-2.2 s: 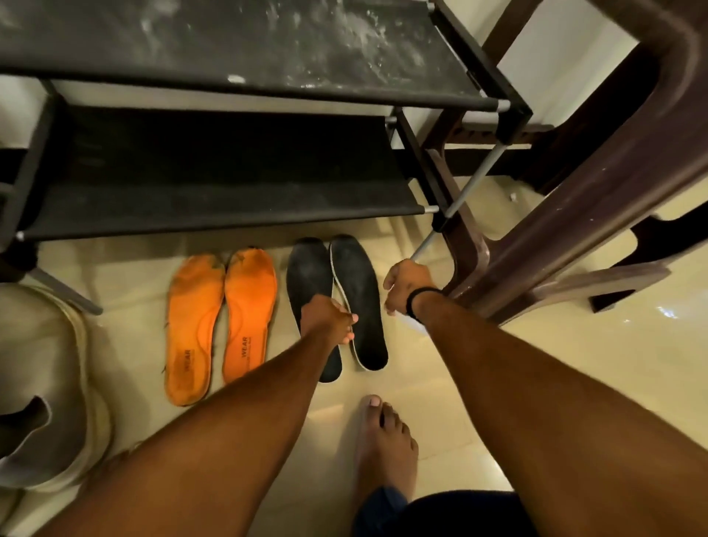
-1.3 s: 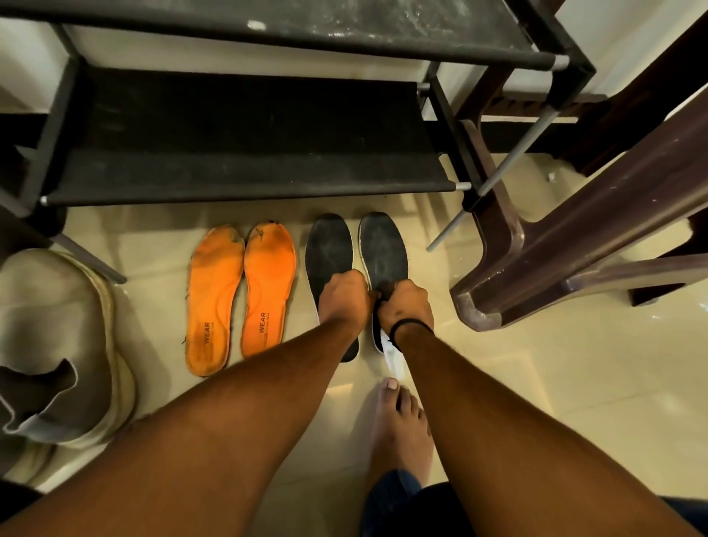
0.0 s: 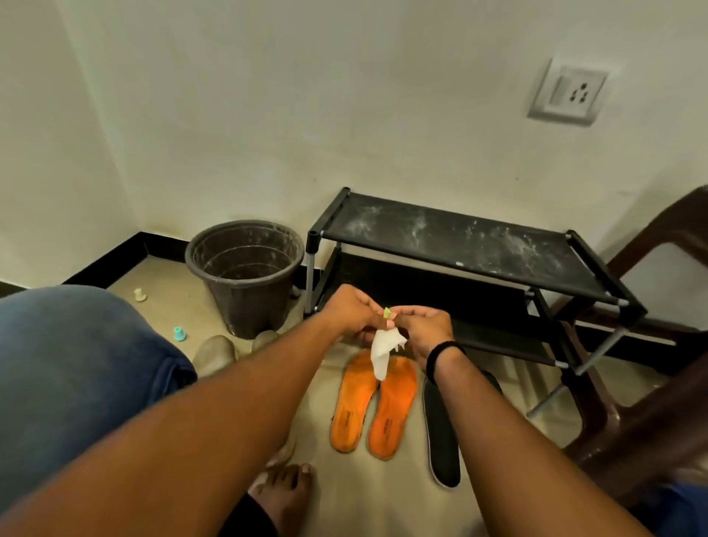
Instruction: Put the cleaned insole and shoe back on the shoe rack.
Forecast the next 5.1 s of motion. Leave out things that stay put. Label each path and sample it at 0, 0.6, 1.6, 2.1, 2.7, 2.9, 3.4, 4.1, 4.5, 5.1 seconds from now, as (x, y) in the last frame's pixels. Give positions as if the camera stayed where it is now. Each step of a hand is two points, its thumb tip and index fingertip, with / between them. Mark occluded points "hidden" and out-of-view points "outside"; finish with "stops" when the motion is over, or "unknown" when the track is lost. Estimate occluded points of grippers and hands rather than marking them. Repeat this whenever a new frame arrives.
white wet wipe: (384, 348) (293, 233) (260, 281) stops
orange insole: (353, 403) (353, 403) (353, 403) (353, 403) (360, 384) (363, 382) (366, 376) (387, 198) (368, 222) (373, 220)
orange insole: (394, 407) (394, 407) (394, 407) (394, 407) (399, 383) (397, 381) (401, 368) (485, 175) (435, 229) (429, 232)
left hand: (392, 327)/(385, 322) (274, 201)/(274, 201) (293, 272)/(288, 278) (367, 394)/(364, 391) (359, 428)/(342, 395) (361, 411)/(347, 391) (369, 360)/(368, 352) (372, 173)/(354, 175) (360, 220)/(357, 220) (366, 226)/(356, 223)
right hand: (387, 320)/(388, 312) (278, 211)/(281, 196) (288, 273)/(291, 261) (396, 424)/(404, 427) (389, 412)/(410, 412) (393, 412)/(404, 413) (407, 367)/(407, 365) (493, 163)/(486, 152) (452, 235)/(456, 220) (449, 235)/(443, 225)

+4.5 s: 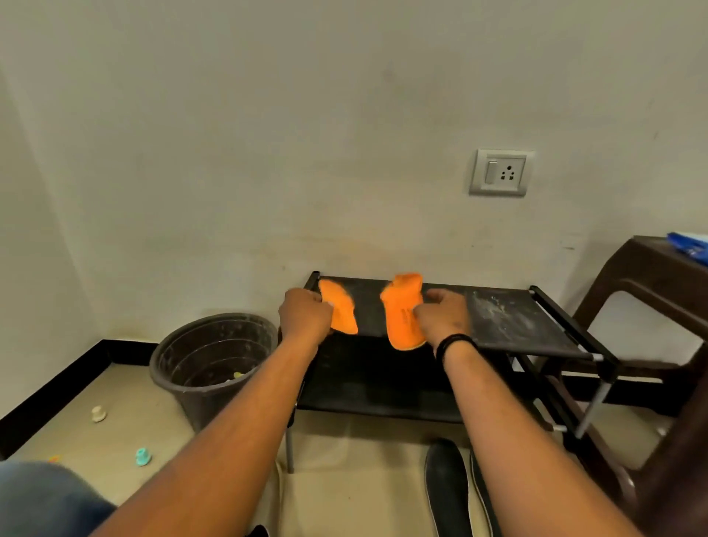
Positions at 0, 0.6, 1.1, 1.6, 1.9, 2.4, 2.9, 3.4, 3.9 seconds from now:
orange insole: (403, 312) (400, 309) (388, 302) stops
black insole: (448, 489) (448, 489) (448, 489) (448, 489) (448, 489) (448, 489) (473, 474) (473, 493) (516, 500)
black insole: (481, 493) (481, 493) (481, 493) (481, 493) (481, 493) (481, 493) (498, 495) (491, 499) (554, 451)
left hand: (330, 308)/(327, 309) (337, 310)/(327, 308) (339, 311)/(327, 308) (338, 305)/(330, 301) (386, 284)/(388, 291) (481, 476)/(474, 487) (464, 528)/(428, 495) (452, 512)/(436, 509) (454, 445)/(442, 431)
right hand: (422, 313)/(422, 297) (420, 308)/(413, 299) (408, 309)/(400, 305) (406, 307)/(404, 298) (414, 281)/(417, 280) (549, 446)/(537, 463) (495, 515)/(523, 514) (507, 495)/(514, 486) (533, 422)/(541, 409)

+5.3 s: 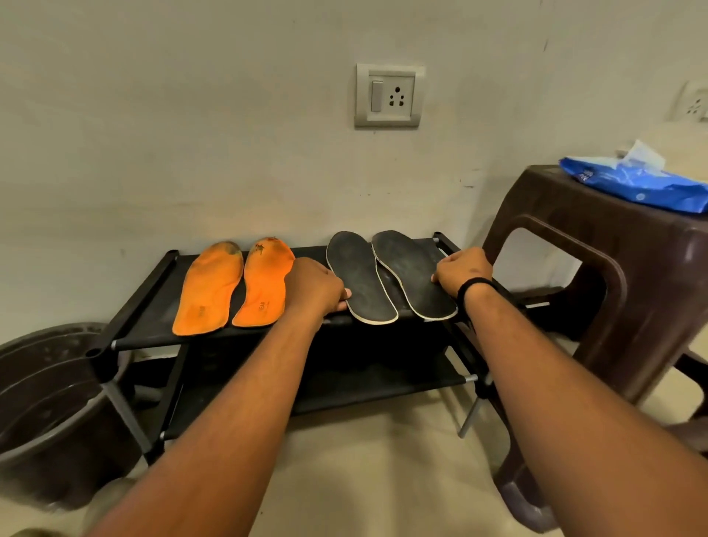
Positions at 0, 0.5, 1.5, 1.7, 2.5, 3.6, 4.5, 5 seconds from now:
grey slip-on shoe: outside outside outside outside outside outside (290, 421) (279, 377)
grey slip-on shoe: (111, 498) (111, 498) (111, 498) (111, 498) outside outside (349, 415) (342, 365)
left hand: (343, 295)/(343, 291) (355, 301)/(343, 297) (357, 279)/(337, 289) (323, 273)/(312, 284) outside outside (278, 418)/(297, 404) (316, 386)/(322, 387)
right hand: (447, 271)/(441, 274) (438, 275)/(434, 276) (411, 255)/(412, 261) (346, 245)/(345, 246) outside outside (356, 383)/(347, 390) (354, 382)/(344, 382)

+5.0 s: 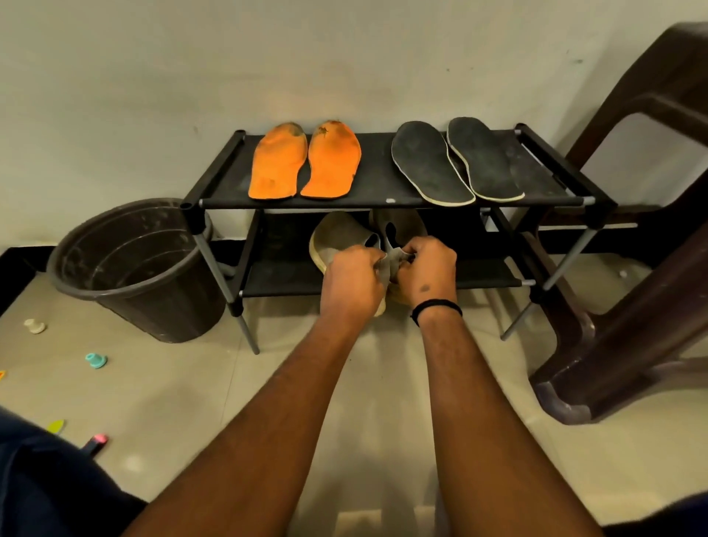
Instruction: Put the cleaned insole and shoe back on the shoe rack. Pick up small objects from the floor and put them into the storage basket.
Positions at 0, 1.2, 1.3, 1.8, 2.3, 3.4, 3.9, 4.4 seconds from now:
grey slip-on shoe: (341, 252) (344, 243) (344, 237) (348, 255) stops
grey slip-on shoe: (400, 249) (405, 238) (407, 233) (407, 276) stops
pink and black highlighter: (94, 445) (94, 445) (94, 445) (94, 445) hidden (124, 382) (105, 372) (82, 349)
small yellow-green stamp: (55, 426) (55, 426) (55, 426) (55, 426) (55, 426) (55, 426) (53, 424) (17, 381)
left hand: (375, 262)/(380, 266) (360, 266)/(367, 248) (371, 266)/(362, 240) (295, 264)/(290, 250) (35, 445)/(42, 424) (55, 431)/(30, 429) (56, 424)/(53, 429) (27, 377)/(14, 386)
right hand: (410, 265)/(401, 264) (399, 264)/(394, 251) (387, 257)/(387, 234) (294, 245)/(294, 237) (47, 418)/(44, 412) (101, 398)/(109, 396) (79, 379)/(87, 387) (66, 351)/(70, 353)

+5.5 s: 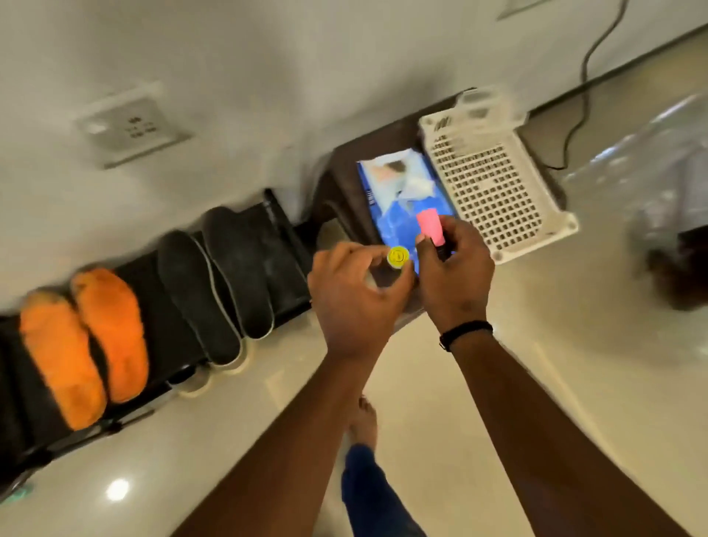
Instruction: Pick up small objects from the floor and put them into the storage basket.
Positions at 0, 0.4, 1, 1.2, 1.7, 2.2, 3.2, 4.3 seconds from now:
pink and black highlighter: (434, 231) (539, 206) (523, 206) stops
small yellow-green stamp: (398, 257) (511, 219) (509, 225) (509, 225) hidden hidden hidden hidden
small teal stamp: (17, 498) (17, 498) (17, 498) (17, 498) (17, 498) (17, 498) hidden outside
left hand: (415, 256)/(396, 252) (515, 222)/(495, 215) (512, 220)/(493, 213) (502, 207)/(483, 203) (167, 324)/(168, 337) outside outside outside
right hand: (431, 235)/(434, 226) (535, 205)/(540, 201) (521, 204)/(534, 200) (510, 190)/(517, 181) (163, 304)/(180, 300) outside unknown

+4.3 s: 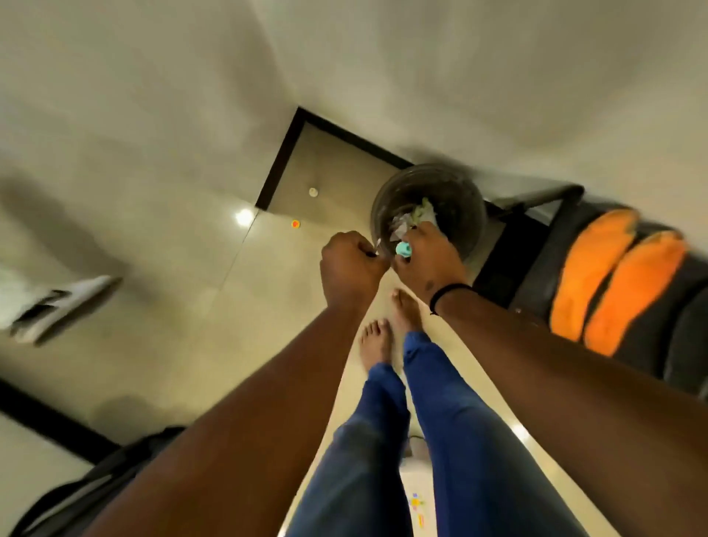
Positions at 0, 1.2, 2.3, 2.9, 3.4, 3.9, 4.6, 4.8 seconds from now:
small teal stamp: (404, 250) outside outside hidden hidden hidden hidden hidden
small orange and yellow stamp: (295, 224) (295, 224) (295, 224) (295, 224) (295, 224) (295, 224) (314, 222) (406, 240)
small white chess piece: (313, 192) (313, 192) (313, 192) (313, 192) (313, 192) (320, 194) (340, 200) (460, 199)
left hand: (384, 260)/(377, 254) outside outside (442, 262)/(441, 258) (296, 264)/(294, 257) (300, 227)/(290, 218) (323, 228)/(316, 214) (422, 245)/(412, 229)
right hand: (400, 249)/(405, 234) outside outside (453, 244)/(451, 226) (321, 225)/(322, 207) (315, 208)/(304, 190) (341, 203)/(345, 192) (465, 202)/(466, 177)

